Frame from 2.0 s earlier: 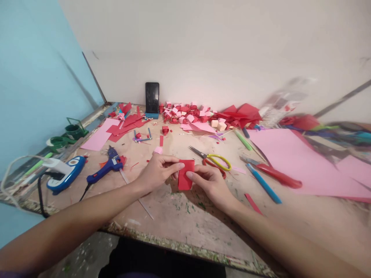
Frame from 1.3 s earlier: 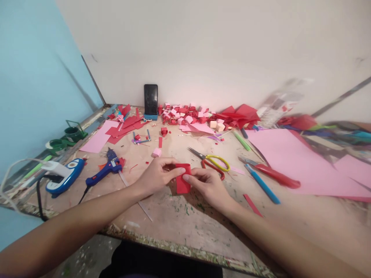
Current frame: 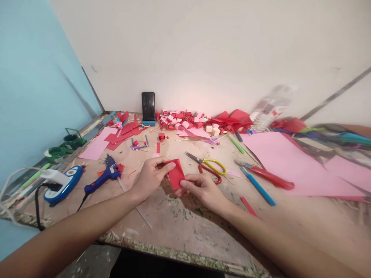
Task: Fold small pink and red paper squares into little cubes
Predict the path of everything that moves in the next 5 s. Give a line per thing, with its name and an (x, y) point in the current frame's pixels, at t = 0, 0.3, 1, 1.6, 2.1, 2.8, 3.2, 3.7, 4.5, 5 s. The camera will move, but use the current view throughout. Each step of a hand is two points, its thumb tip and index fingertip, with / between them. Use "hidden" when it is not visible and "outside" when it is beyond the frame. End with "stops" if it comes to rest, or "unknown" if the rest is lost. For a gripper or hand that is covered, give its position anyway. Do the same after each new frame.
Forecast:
red paper square: (176, 175) (178, 170) (183, 175) (184, 183) (185, 186) (185, 187) (185, 186) (182, 177) (182, 175) (181, 173)
left hand: (176, 163)/(174, 169) (176, 161)/(175, 167) (184, 172)/(179, 180) (185, 180)/(179, 187) (185, 183)/(178, 190) (186, 184)/(178, 191) (186, 183)/(179, 191) (184, 173)/(178, 183) stops
right hand: (178, 180)/(176, 191) (180, 177)/(179, 189) (184, 173)/(179, 187) (184, 173)/(182, 189) (187, 171)/(188, 189) (188, 169)/(188, 189) (190, 168)/(191, 189) (182, 174)/(185, 189) (182, 175)/(181, 191) (182, 173)/(180, 175)

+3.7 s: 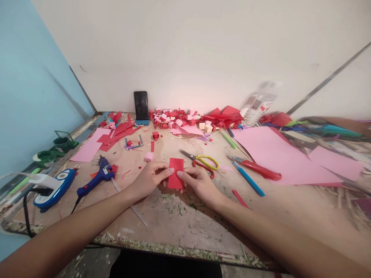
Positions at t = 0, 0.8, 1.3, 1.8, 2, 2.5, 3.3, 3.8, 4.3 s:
red paper square: (176, 174) (175, 171) (174, 170) (177, 170) (176, 168) (178, 171) (179, 166) (177, 163) (179, 166)
left hand: (176, 169)/(171, 180) (176, 170)/(170, 180) (176, 172)/(171, 178) (176, 171)/(170, 176) (171, 165)/(167, 169) (171, 167)/(171, 160) (177, 183)/(177, 175) (168, 163)/(170, 166) (170, 165)/(171, 167)
right hand: (175, 170)/(179, 186) (175, 172)/(174, 187) (175, 170)/(174, 172) (178, 172)/(174, 168) (180, 169)/(175, 166) (178, 169)/(175, 167) (179, 168)/(178, 167) (178, 167)/(173, 164) (174, 173)/(170, 162)

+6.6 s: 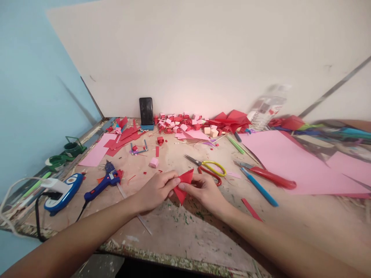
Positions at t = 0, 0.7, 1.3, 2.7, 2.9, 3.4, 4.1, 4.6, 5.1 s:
red paper square: (183, 186) (183, 189) (183, 192) (181, 184) (181, 184) (180, 181) (178, 175) stops
left hand: (181, 179)/(174, 190) (180, 179)/(172, 189) (182, 182)/(172, 192) (178, 175)/(173, 187) (178, 175)/(173, 187) (178, 174)/(171, 186) (173, 169)/(166, 182) (172, 166)/(166, 179) (174, 168)/(168, 181)
right hand: (177, 184)/(176, 187) (185, 173)/(189, 192) (187, 170)/(190, 190) (179, 180)/(185, 198) (179, 180)/(186, 198) (177, 185)/(184, 201) (177, 187)/(175, 202) (180, 181)/(181, 196) (176, 189)/(178, 201)

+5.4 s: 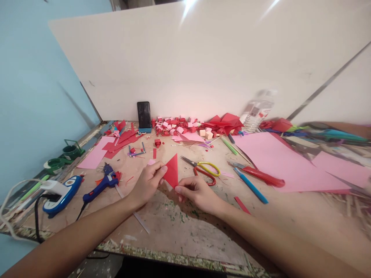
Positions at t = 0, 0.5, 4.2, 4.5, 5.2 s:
red paper square: (171, 171) (170, 170) (177, 181) (183, 167) (180, 178)
right hand: (173, 186)/(179, 199) (173, 187)/(178, 197) (173, 179)/(179, 192) (174, 179)/(179, 192) (176, 174)/(177, 185)

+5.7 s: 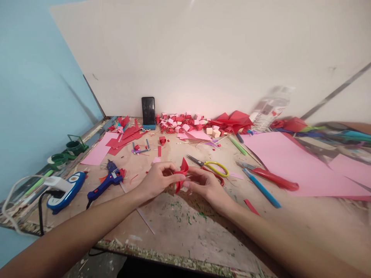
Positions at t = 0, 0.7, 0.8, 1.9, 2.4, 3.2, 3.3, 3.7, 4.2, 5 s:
red paper square: (182, 174) (186, 173) (186, 172) (186, 176) (182, 180) (182, 186) (181, 186) (179, 181) (180, 177) (183, 175)
left hand: (188, 176)/(180, 178) (184, 173)/(173, 178) (183, 174)/(172, 179) (181, 173)/(181, 170) (173, 165)/(173, 170) (182, 171)/(178, 176) (181, 169)/(177, 176) (178, 164)/(175, 172) (182, 166)/(177, 172) (185, 175)/(180, 182)
right hand: (181, 181)/(179, 175) (186, 180)/(185, 181) (185, 180)/(185, 183) (188, 177)/(186, 179) (193, 184)/(183, 173) (184, 176)/(185, 188) (184, 176)/(185, 188) (184, 175)/(181, 186) (187, 172)/(188, 187) (187, 175)/(185, 169)

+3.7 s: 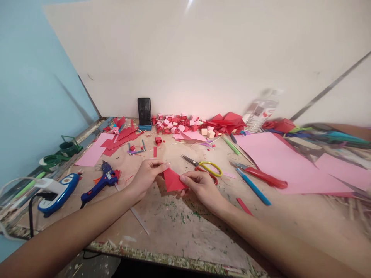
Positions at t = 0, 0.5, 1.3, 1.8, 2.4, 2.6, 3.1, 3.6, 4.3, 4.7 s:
red paper square: (173, 181) (174, 177) (178, 175) (177, 172) (179, 173) (179, 173) (176, 173) (178, 174) (178, 176) (175, 173)
left hand: (172, 164)/(169, 172) (176, 166)/(171, 172) (179, 174)/(174, 182) (179, 173)/(176, 177) (180, 172)/(175, 176) (179, 173)/(177, 175) (178, 177)/(176, 180) (177, 175)/(173, 179) (177, 172)/(178, 168) (174, 167)/(172, 166)
right hand: (178, 175)/(176, 185) (181, 172)/(182, 187) (181, 175)/(179, 169) (177, 181)/(173, 166) (181, 172)/(173, 168) (182, 170)/(175, 170) (182, 176)/(174, 166) (179, 176)/(177, 180) (181, 175)/(176, 174) (186, 169)/(180, 177)

